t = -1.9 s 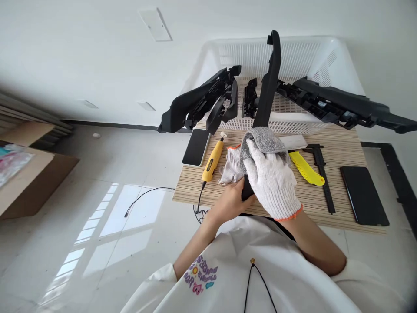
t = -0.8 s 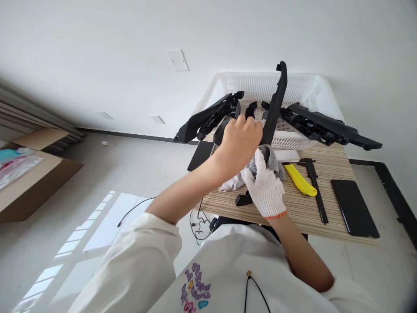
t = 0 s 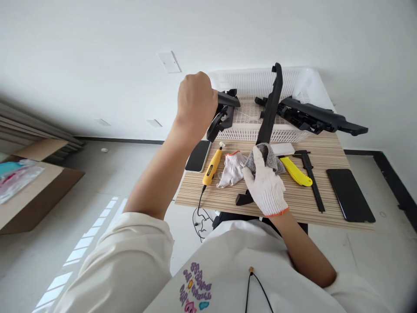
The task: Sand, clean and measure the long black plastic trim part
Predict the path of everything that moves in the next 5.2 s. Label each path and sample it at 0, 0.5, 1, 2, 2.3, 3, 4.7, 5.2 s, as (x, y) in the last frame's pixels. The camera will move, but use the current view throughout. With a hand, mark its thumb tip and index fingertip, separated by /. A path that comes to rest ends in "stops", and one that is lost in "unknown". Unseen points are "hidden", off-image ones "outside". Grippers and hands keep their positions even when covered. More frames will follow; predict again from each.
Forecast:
long black plastic trim part: (267, 127) (267, 127) (269, 127) (272, 119) (269, 114) (260, 112) (266, 114) (265, 110)
grey cleaning cloth: (265, 159) (264, 158) (265, 159) (265, 156) (265, 153) (266, 173) hidden (272, 165)
left hand: (212, 91)/(214, 101) (223, 96)/(222, 94) (228, 97)/(231, 102) (254, 205)/(250, 187) (253, 195)/(254, 189) (247, 192)/(251, 188) (255, 194)/(257, 189) (256, 193)/(254, 192)
right hand: (247, 169)/(259, 148) (245, 170)/(257, 148) (246, 171)/(259, 148) (251, 167)/(263, 144) (251, 163)/(262, 143) (252, 181)/(253, 166) unknown

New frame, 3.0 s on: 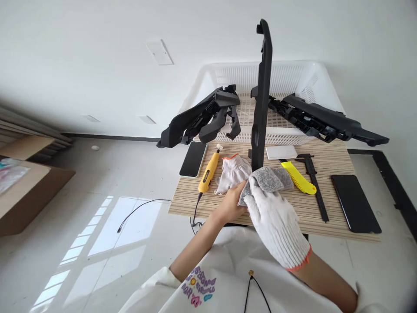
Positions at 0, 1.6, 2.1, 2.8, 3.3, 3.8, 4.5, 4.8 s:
long black plastic trim part: (261, 113) (268, 115) (266, 112) (296, 114) (260, 120) (271, 119) (265, 115) (265, 117)
grey cleaning cloth: (267, 181) hidden (273, 172) (272, 177) (267, 184) (267, 174) (267, 162) (264, 162)
left hand: (247, 200)/(250, 196) (255, 203)/(257, 196) (256, 201)/(254, 200) (246, 195)/(251, 184) (250, 182)/(245, 183) (242, 180)/(247, 184) (241, 181)/(245, 180) (241, 184)/(245, 182)

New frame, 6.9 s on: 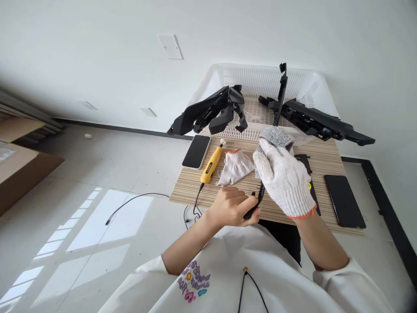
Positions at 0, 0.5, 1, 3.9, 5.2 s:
long black plastic trim part: (274, 132) (270, 132) (258, 129) (261, 119) (258, 125)
grey cleaning cloth: (274, 142) (268, 142) (259, 162) (249, 173) (263, 121)
left hand: (256, 204)/(251, 205) (256, 195)/(253, 198) (251, 187)/(247, 191) (226, 170)/(237, 179) (225, 165)/(232, 173)
right hand: (260, 154)/(263, 142) (260, 150)/(259, 138) (259, 170)/(259, 151) (241, 187)/(242, 168) (256, 120)/(276, 107)

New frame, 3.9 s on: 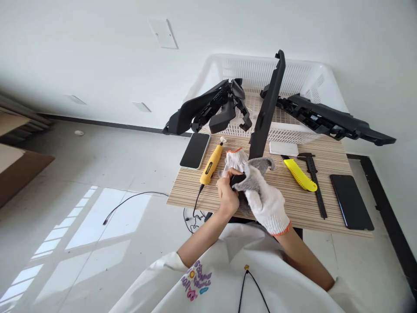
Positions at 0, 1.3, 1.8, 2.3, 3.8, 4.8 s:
long black plastic trim part: (265, 117) (261, 123) (263, 126) (265, 129) (251, 154) (249, 148)
grey cleaning cloth: (252, 175) (267, 119) (261, 157) (262, 171) (272, 116) (260, 163)
left hand: (228, 173)/(239, 181) (226, 167)/(233, 174) unknown
right hand: (244, 190)/(245, 169) (261, 118)/(281, 103) (249, 159)/(265, 137) (248, 177)/(266, 152) (263, 97)/(281, 89) (244, 169)/(259, 146)

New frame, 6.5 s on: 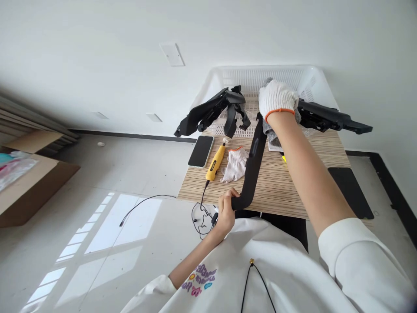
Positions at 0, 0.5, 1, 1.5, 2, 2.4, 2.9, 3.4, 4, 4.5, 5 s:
long black plastic trim part: (258, 146) (255, 144) (260, 136) (273, 138) (277, 139) (276, 140) (273, 139) (276, 135) (269, 119) (262, 124) (263, 125)
grey cleaning cloth: (274, 117) (275, 126) (245, 186) (263, 172) (264, 179) (265, 177) (264, 177) (264, 175) (264, 164) (270, 167) (275, 187)
black plastic trim piece with clips: (231, 111) (231, 111) (231, 111) (231, 111) (231, 111) (225, 104) (223, 111) (222, 114) stops
left hand: (228, 190)/(234, 202) (230, 193)/(236, 202) (232, 197)/(232, 201) (255, 198)/(257, 208) (263, 127)/(268, 124) (222, 113)/(231, 111) (232, 133)/(231, 109) (261, 188)/(252, 178) (269, 210)/(261, 172) (267, 202)/(257, 175) (267, 204)/(257, 164)
right hand: (266, 80)/(272, 94) (255, 126)/(268, 117) (234, 197)/(237, 178) (257, 187)/(258, 166) (265, 188)/(262, 170) (265, 188)/(262, 169) (264, 188)/(260, 169) (266, 183)/(268, 160) (264, 177)/(257, 170) (262, 168)/(265, 172) (272, 179)/(267, 181)

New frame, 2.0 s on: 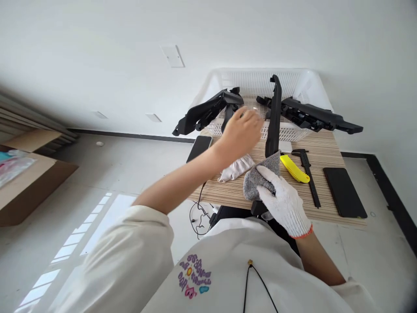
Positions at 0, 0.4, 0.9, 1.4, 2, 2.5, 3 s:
long black plastic trim part: (273, 139) (272, 140) (269, 139) (272, 135) (265, 120) (258, 124) (259, 125)
grey cleaning cloth: (261, 177) (261, 176) (260, 176) (261, 174) (261, 164) (266, 167) (271, 185)
black plastic trim piece with clips: (230, 110) (223, 104) (221, 111) (220, 114) stops
left hand: (259, 127)/(264, 124) (220, 113)/(228, 111) (229, 132)/(228, 109) (256, 185)/(249, 176) (264, 208)/(258, 171) (263, 200)/(253, 174) (262, 202)/(253, 163)
right hand: (261, 186)/(259, 169) (261, 186)/(258, 168) (260, 186)/(257, 168) (262, 181)/(264, 160) (260, 175)/(254, 170) (258, 167)/(261, 171) (267, 178)/(264, 179)

